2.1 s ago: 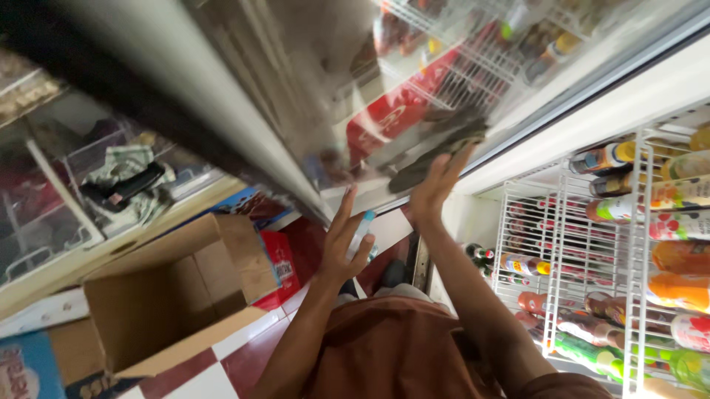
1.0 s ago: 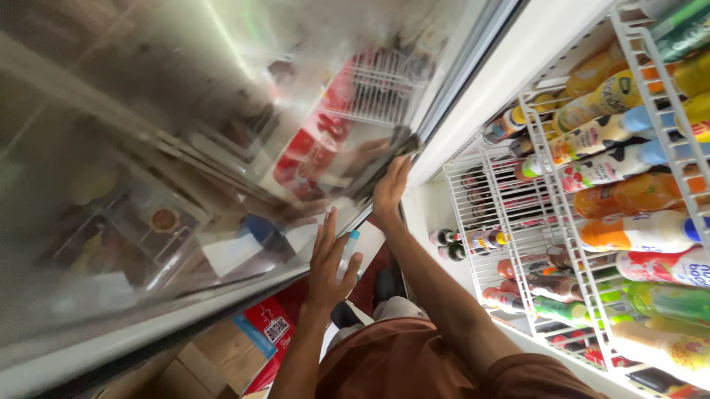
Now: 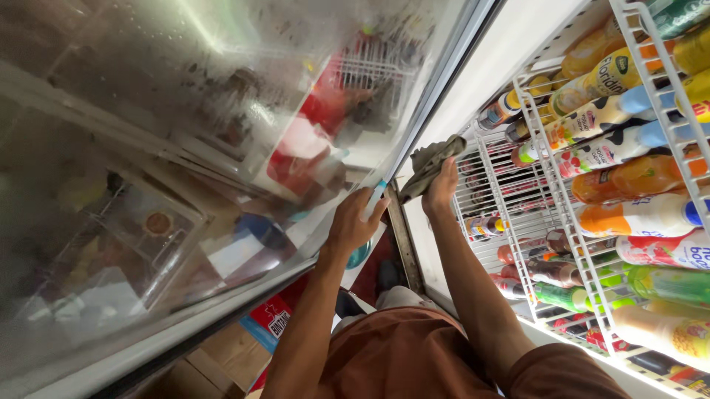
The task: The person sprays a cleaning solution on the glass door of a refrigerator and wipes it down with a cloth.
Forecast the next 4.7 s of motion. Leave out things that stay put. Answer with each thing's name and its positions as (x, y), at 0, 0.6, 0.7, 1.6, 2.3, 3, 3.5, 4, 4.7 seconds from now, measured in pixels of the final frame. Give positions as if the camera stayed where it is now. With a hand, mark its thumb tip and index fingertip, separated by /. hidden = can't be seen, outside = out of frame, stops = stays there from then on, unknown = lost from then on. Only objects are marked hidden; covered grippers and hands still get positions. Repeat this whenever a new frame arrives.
blue spray bottle: (364, 235) (358, 218) (360, 216) (329, 271) (268, 346) (250, 364) (241, 367) (227, 384) (259, 361)
olive green cloth: (430, 164) (403, 123) (385, 151) (347, 196) (288, 269) (276, 285) (263, 294) (231, 298) (272, 287)
glass fridge door: (216, 150) (221, 139) (223, 136) (212, 169) (256, 196) (276, 207) (271, 218) (246, 245) (273, 207)
left hand: (386, 200)/(378, 193) (371, 213)/(359, 192) (371, 213)/(361, 193) (336, 260)/(328, 241) (274, 339)/(270, 313) (249, 355)/(249, 332) (237, 363)/(239, 335) (222, 388)/(221, 350) (261, 354)/(258, 333)
right hand: (453, 158)/(440, 150) (412, 129)/(414, 119) (397, 146)/(398, 141) (350, 203)/(362, 188) (286, 282)/(294, 264) (273, 289)/(274, 279) (258, 302)/(260, 300) (225, 311)/(227, 311) (268, 291)/(272, 285)

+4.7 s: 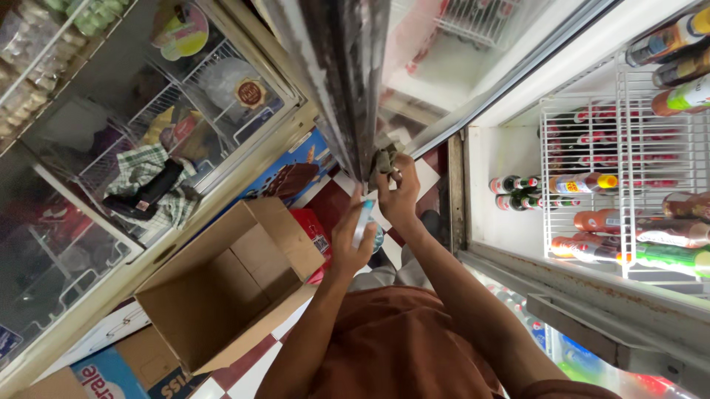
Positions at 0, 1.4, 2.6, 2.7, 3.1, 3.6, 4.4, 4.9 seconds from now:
blue spray bottle: (367, 228) (453, 151) (458, 146) (445, 159) (388, 211) (368, 225) (479, 338) (574, 343)
olive green cloth: (385, 164) (463, 115) (494, 87) (465, 107) (385, 170) (396, 175) (566, 331) (613, 371)
glass fridge door: (422, 67) (348, 24) (360, 33) (346, 45) (328, 68) (435, 59) (647, 229) outside
left hand: (372, 221)/(370, 202) (462, 144)/(457, 124) (467, 139)/(458, 130) (453, 149)/(445, 142) (391, 205)/(386, 189) (369, 209)/(379, 193) (510, 338)/(518, 320) (613, 365)/(612, 348)
right hand: (379, 168)/(386, 161) (468, 99)/(470, 103) (518, 83)/(504, 77) (485, 103)/(474, 99) (387, 167)/(383, 177) (400, 184)/(392, 183) (564, 326)/(570, 332) (615, 378)/(634, 382)

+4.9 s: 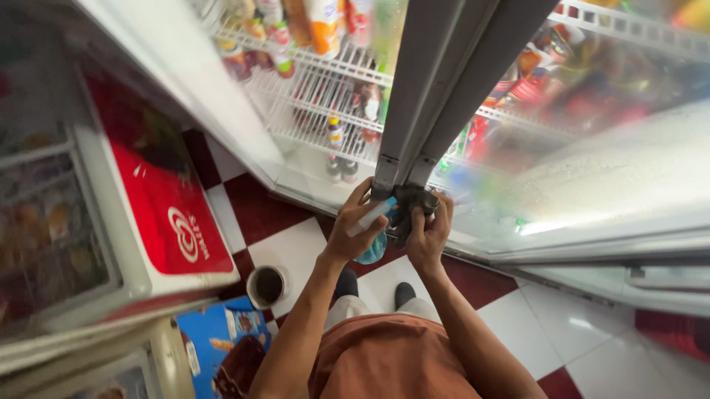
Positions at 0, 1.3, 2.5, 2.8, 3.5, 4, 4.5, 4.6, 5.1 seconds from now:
blue spray bottle: (373, 234) (371, 221) (439, 385) outside outside outside hidden hidden hidden
olive green cloth: (413, 207) (422, 228) outside outside outside hidden hidden hidden hidden
glass fridge door: (300, 100) outside outside outside hidden hidden hidden hidden hidden
glass fridge door: (571, 139) (599, 162) outside outside outside hidden hidden hidden hidden
left hand: (386, 219)/(390, 205) (385, 219)/(399, 211) outside outside outside unknown
right hand: (418, 208)/(422, 197) (430, 231)/(429, 221) outside outside outside unknown

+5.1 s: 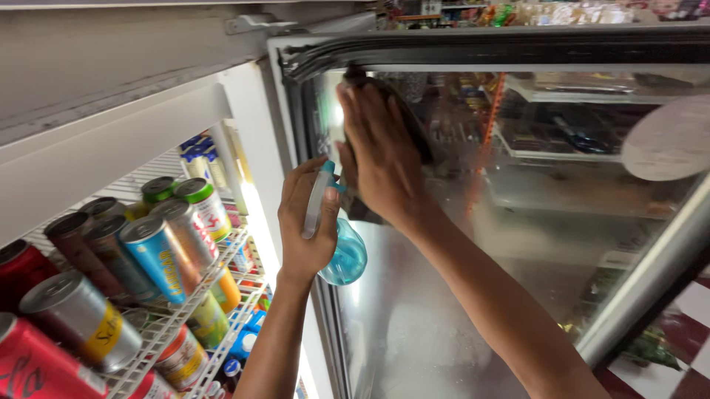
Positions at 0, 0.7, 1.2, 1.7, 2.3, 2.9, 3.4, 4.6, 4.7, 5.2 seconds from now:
blue spray bottle: (339, 239) (318, 252) (330, 235) (439, 242) (429, 242) (327, 272) (321, 283) (377, 287) (376, 288) (421, 308)
olive green cloth: (386, 131) (352, 147) (377, 150) (603, 180) (508, 173) (367, 198) (397, 159) (495, 182) (443, 198) (478, 222)
glass fridge door: (488, 233) (461, 221) (471, 223) (477, 228) (484, 230) (467, 223) (450, 218) (471, 221) stops
left hand: (334, 188)/(334, 178) (312, 196)/(315, 186) (322, 192)/(323, 182) (465, 171)/(466, 170) (429, 189)/(425, 172) (333, 234)/(331, 216) (330, 244)/(332, 233) (387, 256)/(386, 242) (382, 252)/(381, 236) (430, 271)/(438, 259)
right hand: (339, 140)/(345, 90) (325, 155)/(313, 113) (356, 150)/(358, 115) (586, 177)/(629, 144) (489, 164)/(511, 129) (352, 201)/(331, 166) (362, 159)/(358, 123) (462, 187)/(471, 172) (406, 224)/(430, 179) (474, 244)/(470, 195)

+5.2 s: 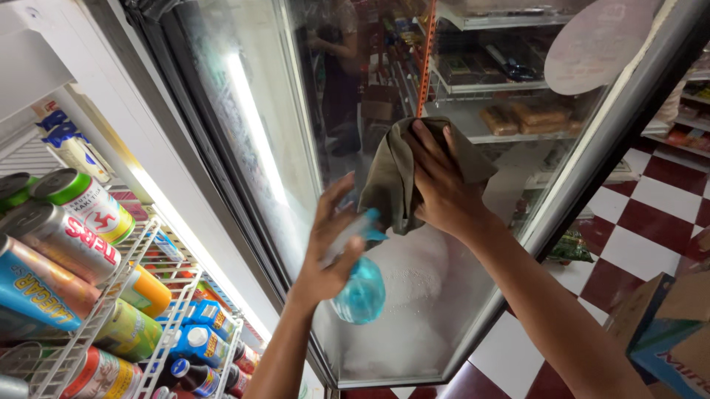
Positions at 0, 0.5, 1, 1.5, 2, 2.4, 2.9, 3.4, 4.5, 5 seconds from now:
blue spray bottle: (358, 279) (393, 316) (419, 325) (377, 269) (372, 259) (388, 264) (445, 268) (421, 272) (298, 309) (365, 288)
olive green cloth: (413, 172) (418, 237) (445, 254) (435, 182) (508, 153) (496, 155) (536, 174) (508, 166) (338, 205) (418, 224)
glass fridge door: (405, 172) (405, 172) (405, 172) (413, 163) (388, 160) (386, 152) (402, 169) (404, 176) (385, 203) (383, 193)
left hand: (363, 239)/(372, 222) (401, 261)/(408, 261) (424, 293)/(427, 282) (386, 243)/(379, 225) (391, 238)/(383, 223) (402, 241)/(400, 228) (454, 246)/(450, 235) (427, 251)/(421, 240) (298, 280)/(292, 270) (368, 276)/(363, 265)
right hand: (411, 195)/(401, 143) (429, 248)/(413, 211) (445, 238)/(450, 220) (401, 186)/(402, 158) (506, 144)/(534, 115) (495, 150)/(494, 120) (542, 169)/(547, 143) (498, 180)/(509, 152) (313, 213)/(303, 192) (422, 221)/(419, 201)

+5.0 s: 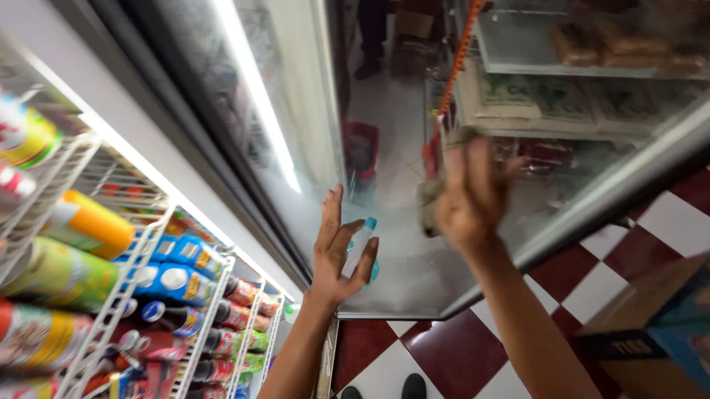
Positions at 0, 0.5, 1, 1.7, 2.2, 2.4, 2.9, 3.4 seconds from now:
blue spray bottle: (363, 255) (438, 255) (398, 263) (295, 282) (287, 282) (296, 287) (347, 278) (412, 272)
olive green cloth: (449, 177) (471, 190) (484, 204) (365, 231) (329, 234) (352, 235) (387, 230) (453, 229)
glass fridge door: (405, 127) (423, 123) (403, 124) (409, 149) (407, 158) (411, 161) (409, 168) (405, 169)
left hand: (370, 240)/(364, 225) (446, 243)/(444, 227) (405, 248)/(401, 233) (284, 254)/(287, 250) (281, 260)/(278, 246) (291, 265)/(289, 252) (344, 262)/(340, 246) (419, 244)/(418, 236)
right hand: (455, 174)/(456, 145) (469, 198)/(476, 175) (478, 204)/(506, 182) (334, 234)/(320, 224) (299, 233)/(282, 217) (337, 236)/(321, 225) (383, 231)/(377, 219) (451, 233)/(450, 219)

